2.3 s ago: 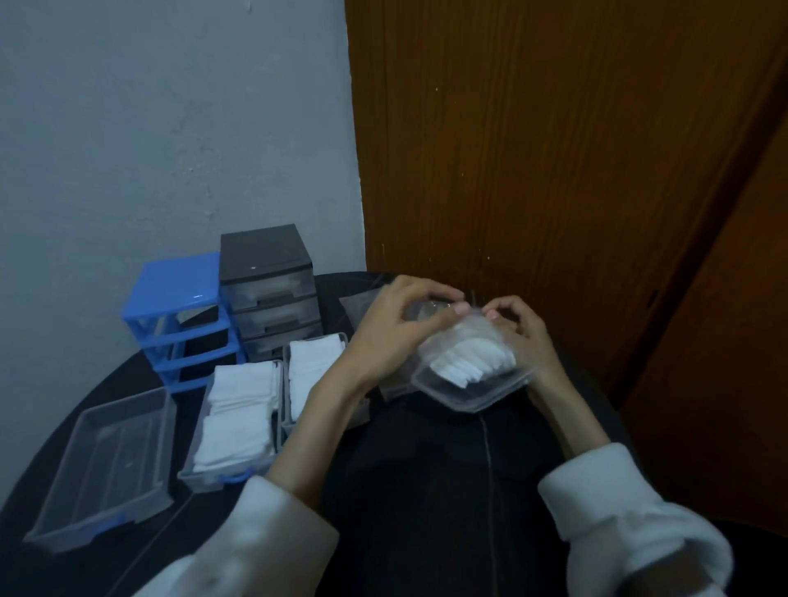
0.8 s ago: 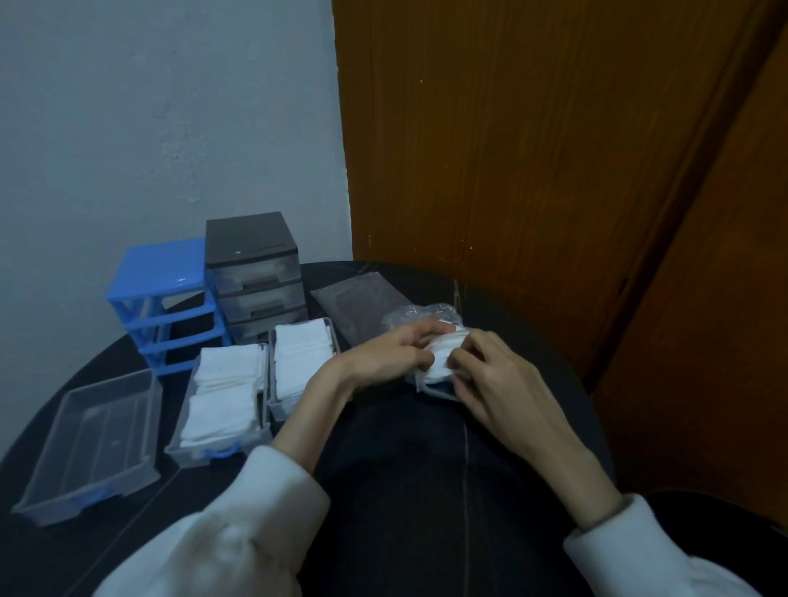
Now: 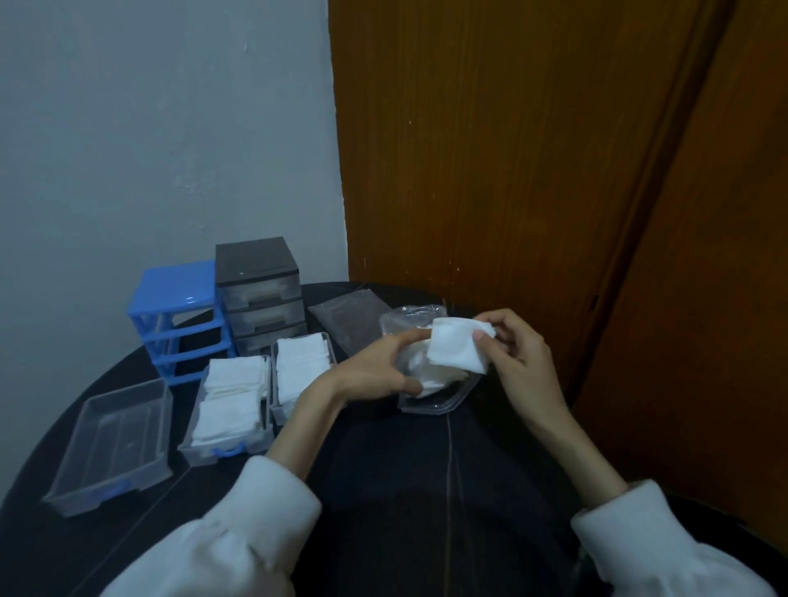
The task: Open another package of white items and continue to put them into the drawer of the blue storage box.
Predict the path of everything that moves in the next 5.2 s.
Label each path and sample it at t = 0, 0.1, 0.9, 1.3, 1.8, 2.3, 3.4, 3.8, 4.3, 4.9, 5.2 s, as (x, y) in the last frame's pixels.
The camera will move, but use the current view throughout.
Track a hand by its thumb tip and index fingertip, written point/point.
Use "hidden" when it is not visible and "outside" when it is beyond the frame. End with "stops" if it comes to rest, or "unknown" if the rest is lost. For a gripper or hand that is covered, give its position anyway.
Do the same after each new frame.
clear plastic zip bag: (431, 363) (428, 366) (400, 376) (400, 376) (400, 376) (400, 376) (423, 361) (419, 361) (416, 354) (419, 366) (419, 366)
clear drawer with blue handle: (113, 444) (113, 444) (124, 441) (98, 426) (327, 489) (355, 489) stops
stack of white cotton pads: (459, 343) (447, 341) (173, 423) (189, 407) (344, 423) (376, 479) stops
stack of white cotton pads: hidden hidden hidden hidden hidden hidden (432, 375) (430, 378) (433, 388) (338, 466) (330, 488)
left hand: (421, 386)/(433, 329) (416, 388)/(424, 332) (101, 430)/(84, 393) (37, 420)/(50, 375) (289, 456)/(324, 417) (330, 449)/(365, 417) (417, 381)/(431, 348) (414, 375)/(429, 346) (394, 392)/(405, 350) (318, 445)/(336, 427) (318, 443)/(336, 430)
right hand: (473, 329)/(468, 323) (462, 324)/(458, 320) (192, 393)/(188, 380) (209, 375)/(203, 368) (349, 392)/(347, 375) (364, 450)/(347, 449) (448, 412)/(438, 387) (446, 397)/(438, 379) (430, 388)/(429, 373) (327, 460)/(329, 444) (320, 487)/(320, 469)

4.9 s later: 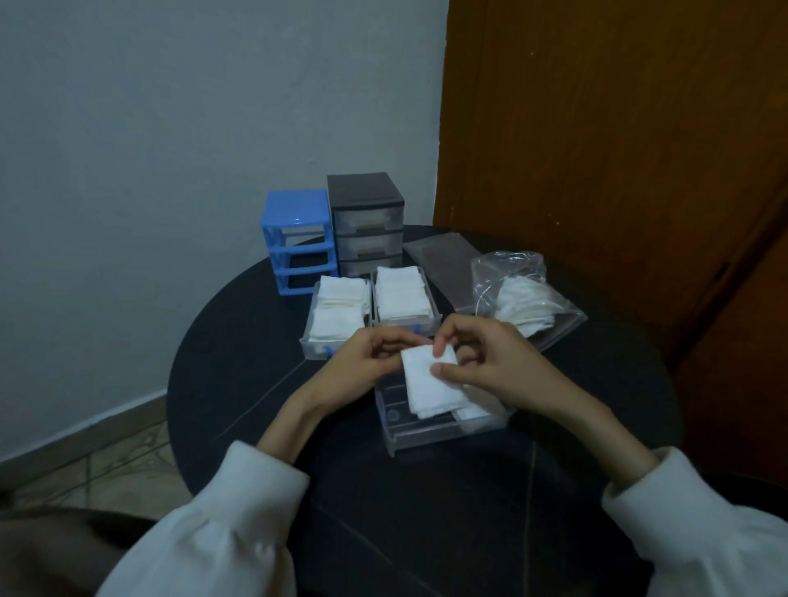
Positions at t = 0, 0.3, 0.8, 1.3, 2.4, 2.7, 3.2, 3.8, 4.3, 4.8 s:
stack of white cotton pads: (432, 379) (421, 398) (419, 406) stops
stack of white cotton pads: hidden hidden hidden hidden (517, 321) (529, 319) (512, 307) (484, 328) (478, 374) (476, 388)
left hand: (416, 358)/(434, 345) (416, 357)/(433, 349) (415, 360)/(435, 346) (493, 319)/(501, 291) (504, 315)/(514, 297) (495, 322)/(509, 300) (484, 299)/(489, 298) (468, 304)/(483, 300) (432, 341)/(458, 335) (428, 349)/(450, 348)
right hand: (429, 369)/(432, 355) (418, 391)/(420, 376) (428, 379)/(409, 382) (541, 356)/(528, 323) (525, 347)/(518, 333) (536, 317)/(531, 318) (520, 304)/(523, 291) (490, 310)/(485, 312) (476, 346)/(463, 345) (469, 362)/(456, 361)

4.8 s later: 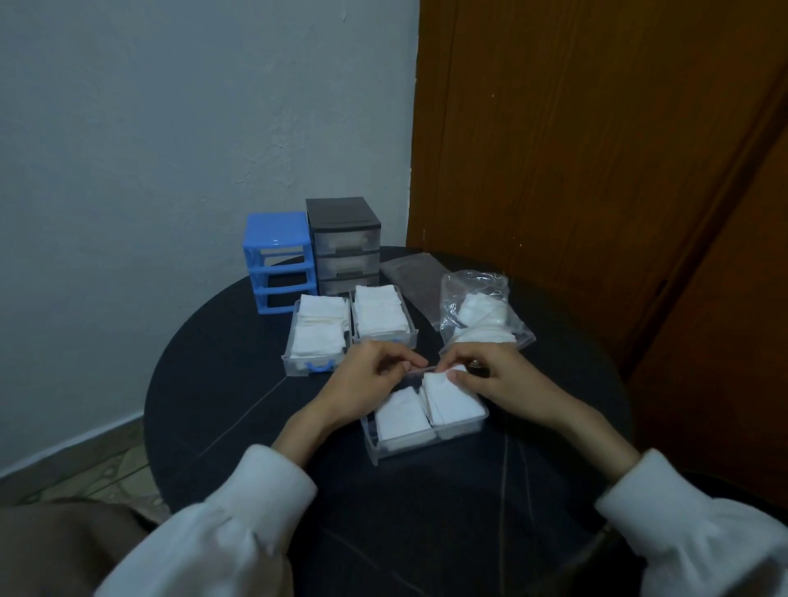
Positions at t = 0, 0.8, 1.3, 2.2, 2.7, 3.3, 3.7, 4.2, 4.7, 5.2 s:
stack of white cotton pads: hidden hidden (475, 340) (482, 324) (447, 328) (439, 340) (424, 340) (390, 413) (402, 418) (393, 421)
left hand: (406, 362)/(427, 360) (459, 342)/(463, 320) (454, 327)/(468, 327) (434, 333)/(455, 313) (422, 302)/(426, 300) (431, 319)/(430, 310) (400, 312)/(402, 305) (366, 377)/(383, 363) (389, 386)/(400, 367) (394, 353)/(406, 348)
right hand: (445, 373)/(433, 372) (488, 350)/(469, 333) (486, 343)/(475, 326) (500, 315)/(494, 307) (460, 320)/(455, 314) (457, 320)/(440, 315) (437, 326)/(438, 314) (393, 390)/(394, 379) (399, 405)/(389, 399) (451, 365)/(438, 361)

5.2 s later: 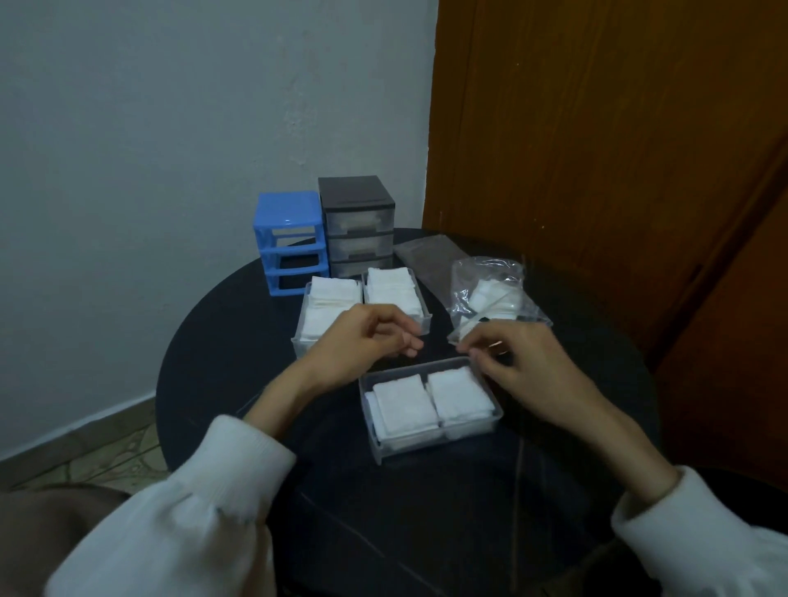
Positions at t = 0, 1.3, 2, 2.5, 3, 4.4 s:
clear plastic zip bag: (492, 299) (513, 300) (508, 301) stops
stack of white cotton pads: hidden hidden (471, 336) (412, 368) (405, 396) (409, 409)
left hand: (407, 338)/(420, 333) (476, 324)/(488, 312) (419, 322)/(437, 309) (371, 363)/(390, 346) (376, 375)/(386, 354) (436, 318)/(451, 306)
right hand: (467, 350)/(453, 347) (496, 346)/(474, 325) (466, 338)/(468, 309) (404, 346)/(392, 337) (397, 370)/(388, 369) (503, 343)/(484, 327)

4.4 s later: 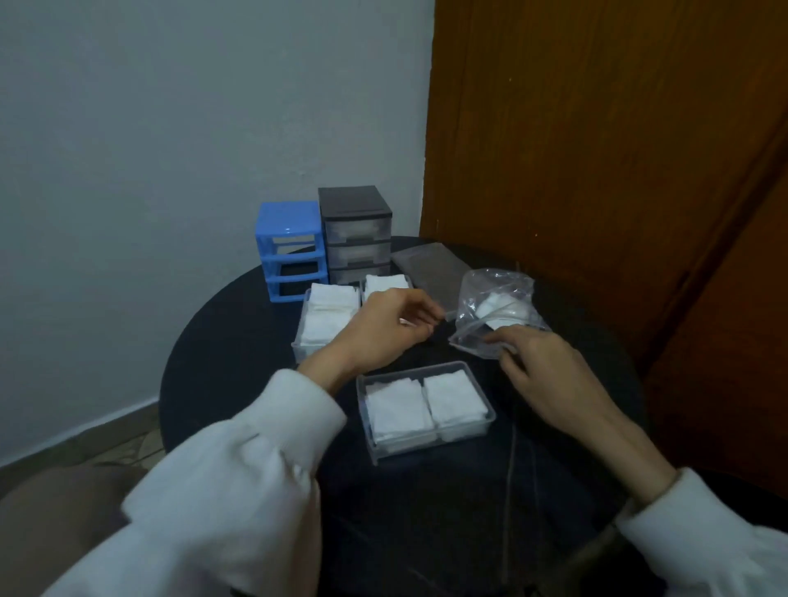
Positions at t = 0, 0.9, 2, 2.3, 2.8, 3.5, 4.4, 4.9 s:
clear plastic zip bag: (496, 311) (516, 313) (527, 277) (534, 281) (527, 310) (517, 324) (515, 327) (523, 323)
stack of white cotton pads: (502, 310) (516, 314) (519, 287) (526, 293) (518, 325) (522, 357) (520, 350) (546, 323)
left hand: (430, 323)/(445, 311) (496, 335)/(497, 319) (497, 250)/(497, 238) (519, 276)/(513, 237) (505, 279)/(501, 266) (510, 337)/(524, 312) (515, 383)/(530, 339) (517, 369)/(530, 330)
right hand: (494, 347)/(477, 332) (521, 323)/(518, 294) (539, 268)/(541, 245) (559, 251)/(554, 244) (542, 319)/(554, 288) (550, 369)/(533, 359) (534, 354)/(517, 340) (559, 316)/(546, 313)

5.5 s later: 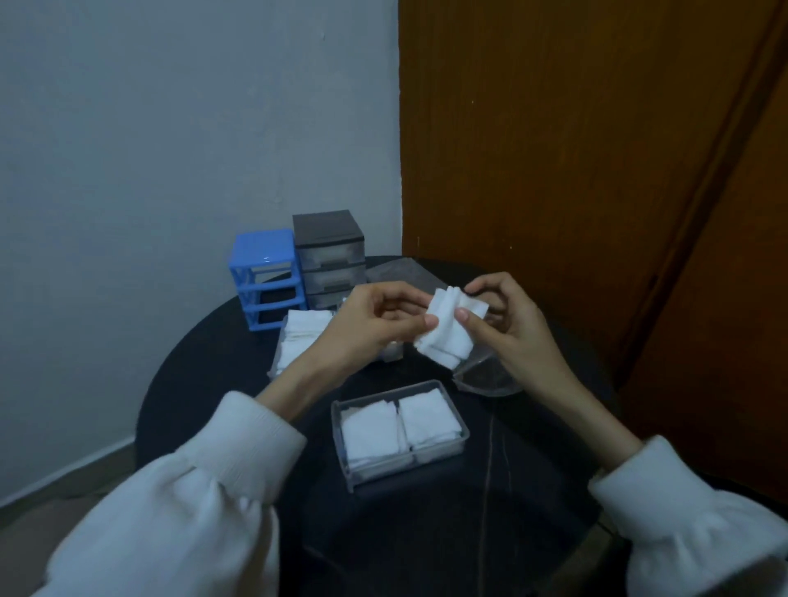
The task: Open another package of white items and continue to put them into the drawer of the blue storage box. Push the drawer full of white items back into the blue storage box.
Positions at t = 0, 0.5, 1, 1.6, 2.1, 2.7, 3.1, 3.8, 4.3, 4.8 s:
stack of white cotton pads: (451, 326) (379, 324) (400, 328) (425, 401) (424, 411) (412, 422) (412, 422) (416, 430) (381, 403) (375, 401)
thin stack of white cotton pads: hidden hidden (358, 322) (370, 417) (370, 421) (390, 429) (390, 429) (360, 444) (391, 450) (381, 441)
left hand: (433, 320)/(440, 305) (376, 320)/(380, 310) (347, 311)/(348, 307) (358, 406)/(355, 381) (355, 412)/(351, 373) (378, 402)/(382, 361) (393, 424)/(386, 372) (349, 395)/(367, 372) (351, 422)/(357, 392) (292, 356)/(299, 329)
right hand: (457, 310)/(464, 289) (393, 311)/(375, 314) (408, 323)/(404, 316) (431, 387)/(437, 376) (434, 402)/(434, 396) (409, 415)/(393, 368) (408, 427)/(399, 375) (414, 468)/(379, 384) (424, 418)/(400, 381) (345, 467)/(381, 381)

